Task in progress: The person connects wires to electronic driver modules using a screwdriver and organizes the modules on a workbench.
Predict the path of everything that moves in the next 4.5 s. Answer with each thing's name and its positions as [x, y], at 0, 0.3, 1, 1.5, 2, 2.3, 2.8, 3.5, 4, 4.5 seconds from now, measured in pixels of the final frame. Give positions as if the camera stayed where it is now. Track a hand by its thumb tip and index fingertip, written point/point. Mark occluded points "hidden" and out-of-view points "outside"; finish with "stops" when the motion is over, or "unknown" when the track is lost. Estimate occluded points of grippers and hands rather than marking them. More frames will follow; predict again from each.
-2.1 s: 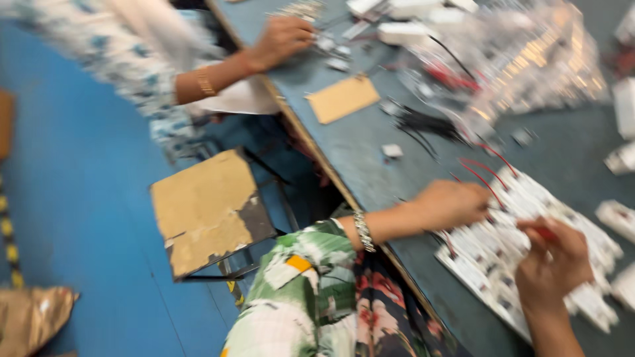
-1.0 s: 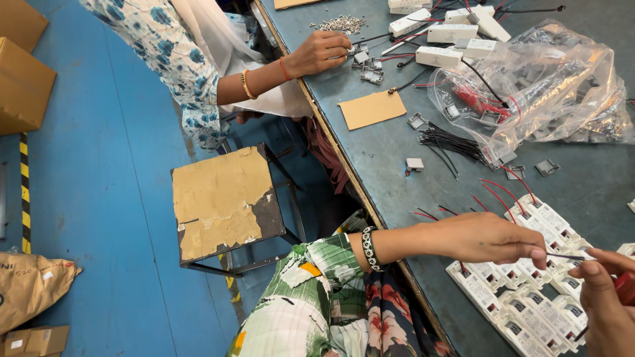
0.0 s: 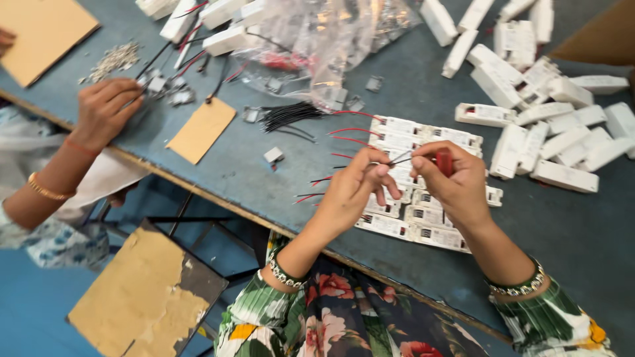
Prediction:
red-handled screwdriver: [443, 162] [514, 130] [445, 136] [417, 145] [411, 154] [418, 145] [415, 118] [408, 124] [404, 129] [500, 86]
short black wire: [399, 159] [392, 155] [379, 148] [380, 151] [382, 153] [376, 153] [378, 140] [376, 142] [366, 136] [356, 129]
left hand: [384, 167]/[388, 167] [363, 159]/[363, 154] [373, 156]/[370, 149] [375, 158]/[372, 153] [376, 159]/[371, 154] [375, 154]/[369, 153] [374, 140]/[373, 135] [370, 140]/[365, 138] [374, 143]/[370, 138] [290, 137]/[291, 124]
right hand: [418, 163]/[417, 158] [496, 125]/[486, 115] [443, 134]/[452, 123] [419, 141]/[430, 128] [409, 152]/[418, 140] [419, 144]/[429, 132] [414, 112]/[424, 99] [407, 123]/[416, 112] [400, 125]/[410, 115] [522, 85]/[531, 65]

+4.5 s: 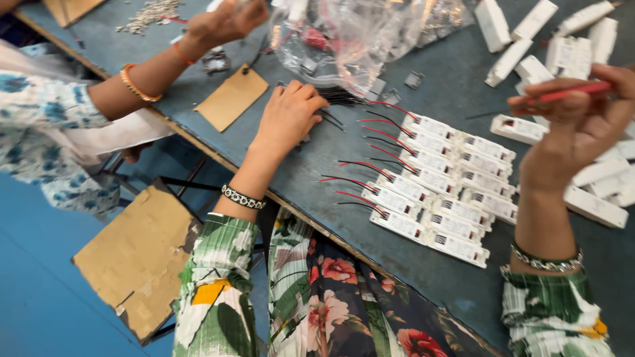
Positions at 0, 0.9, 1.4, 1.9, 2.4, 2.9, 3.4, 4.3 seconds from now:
red-handled screwdriver: [551, 97] [457, 110] [457, 113] [453, 116] [456, 116] [515, 176] [562, 223] [562, 223]
left hand: [319, 120]/[322, 107] [401, 115]/[396, 110] [401, 115]/[395, 111] [402, 114]/[396, 110] [402, 116]/[396, 112] [360, 112]/[360, 92] [297, 211]/[277, 197] [284, 177]/[275, 173]
right hand: [575, 100]/[589, 80] [461, 106]/[474, 95] [455, 108]/[469, 95] [453, 108]/[465, 96] [452, 103]/[464, 94] [541, 139]/[541, 137] [560, 186]/[560, 180] [452, 161]/[452, 147]

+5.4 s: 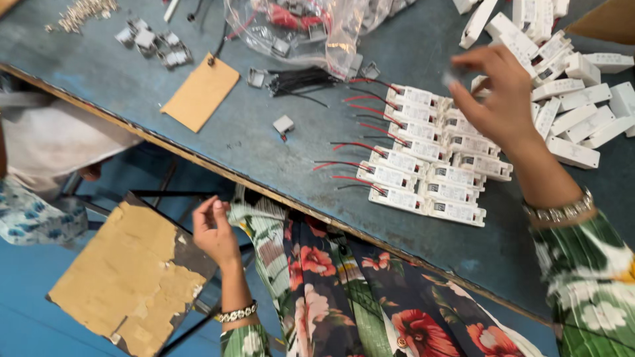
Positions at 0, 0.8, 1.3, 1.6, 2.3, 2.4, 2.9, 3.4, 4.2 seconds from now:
white driver module with wires: [398, 198] [403, 216] [394, 225] [394, 225] [394, 225] [394, 225] [394, 225] [395, 207] [383, 207]
small gray plastic cover: [449, 78] [429, 195] [419, 258] [419, 254] [418, 259] [429, 255] [411, 218] [417, 221] [390, 211]
left hand: [219, 208]/[220, 203] [379, 223]/[377, 216] [309, 238]/[313, 228] [262, 204]/[249, 193] [265, 177]/[256, 175] [243, 178]/[234, 178] [242, 223]/[258, 209] [389, 220]/[386, 207] [380, 217]/[380, 202]
right hand: [453, 84]/[459, 66] [437, 260]/[425, 236] [422, 264]/[405, 247] [421, 262]/[413, 243] [423, 268]/[413, 248] [434, 262]/[426, 243] [414, 227]/[405, 207] [421, 235]/[414, 219] [396, 229]/[399, 206]

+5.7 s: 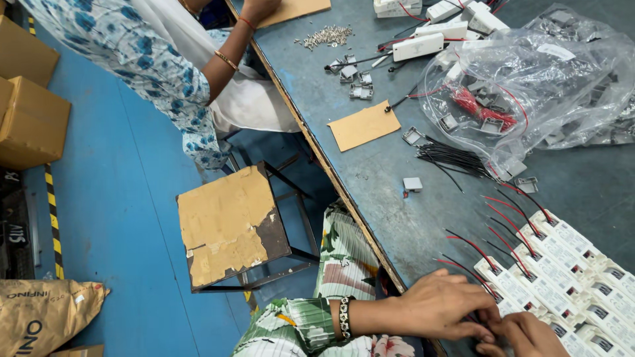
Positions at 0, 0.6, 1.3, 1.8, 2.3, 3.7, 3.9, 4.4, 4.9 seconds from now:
white driver module with wires: hidden hidden outside outside outside [535, 333] [533, 332] [569, 337] outside
small gray plastic cover: hidden hidden hidden hidden hidden [545, 354] [543, 352] outside hidden
left hand: [484, 342]/[483, 321] [487, 345]/[487, 320] outside/[511, 343] outside/[511, 356] outside/[513, 350] [508, 336]/[516, 320] [505, 331]/[517, 316] [502, 335]/[512, 304] [347, 207]/[345, 197]
right hand: [479, 345]/[495, 325] [476, 348]/[490, 328] outside outside/[526, 343] outside/[521, 344] [511, 324]/[541, 323] [509, 324]/[540, 322] [546, 329]/[562, 319] [550, 313]/[536, 323]

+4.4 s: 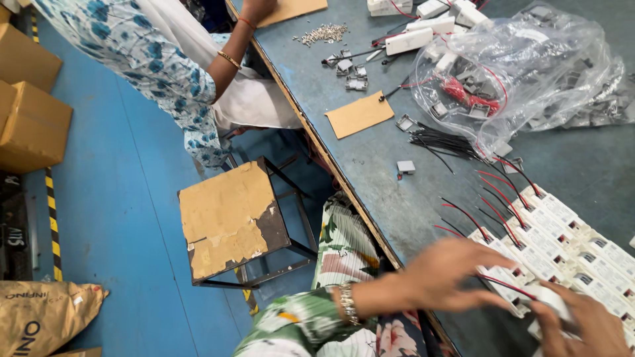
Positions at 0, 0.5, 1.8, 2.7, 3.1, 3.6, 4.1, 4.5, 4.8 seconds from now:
white driver module with wires: [554, 305] [572, 336] [537, 322] [505, 330] [510, 321] [517, 309] [562, 320] [528, 309] [533, 296]
small gray plastic cover: [568, 326] hidden [543, 335] [512, 342] [514, 332] [516, 320] [524, 320] [530, 321] [540, 307]
left hand: [489, 296]/[496, 266] [346, 199]/[344, 191] [491, 315]/[495, 286] [478, 328]/[483, 315] outside [440, 306]/[441, 283] [536, 320]/[554, 294] [484, 303]/[512, 290] [481, 291]/[511, 282]
right hand: [532, 299]/[547, 290] [540, 292]/[527, 304] [511, 323]/[524, 309] [479, 323]/[487, 308] [487, 325]/[480, 306] [493, 319]/[505, 299] [531, 324]/[543, 308] [503, 317]/[517, 293] [513, 300]/[527, 284]

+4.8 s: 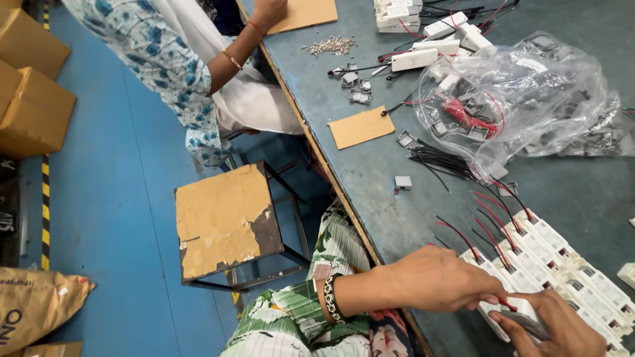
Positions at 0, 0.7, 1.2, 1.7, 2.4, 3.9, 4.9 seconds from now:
white driver module with wires: [520, 312] [538, 324] [546, 325] [588, 325] outside outside outside
small gray plastic cover: [526, 324] [543, 341] [552, 334] [566, 322] hidden hidden hidden
left hand: [470, 305]/[499, 298] [494, 298]/[514, 296] [500, 310]/[520, 308] [479, 286]/[483, 287] [451, 263]/[456, 263] [454, 269]/[456, 264] [454, 267]/[458, 266]
right hand: [500, 315]/[514, 300] [517, 336]/[518, 316] [536, 330]/[540, 322] [560, 339]/[574, 310] outside outside outside

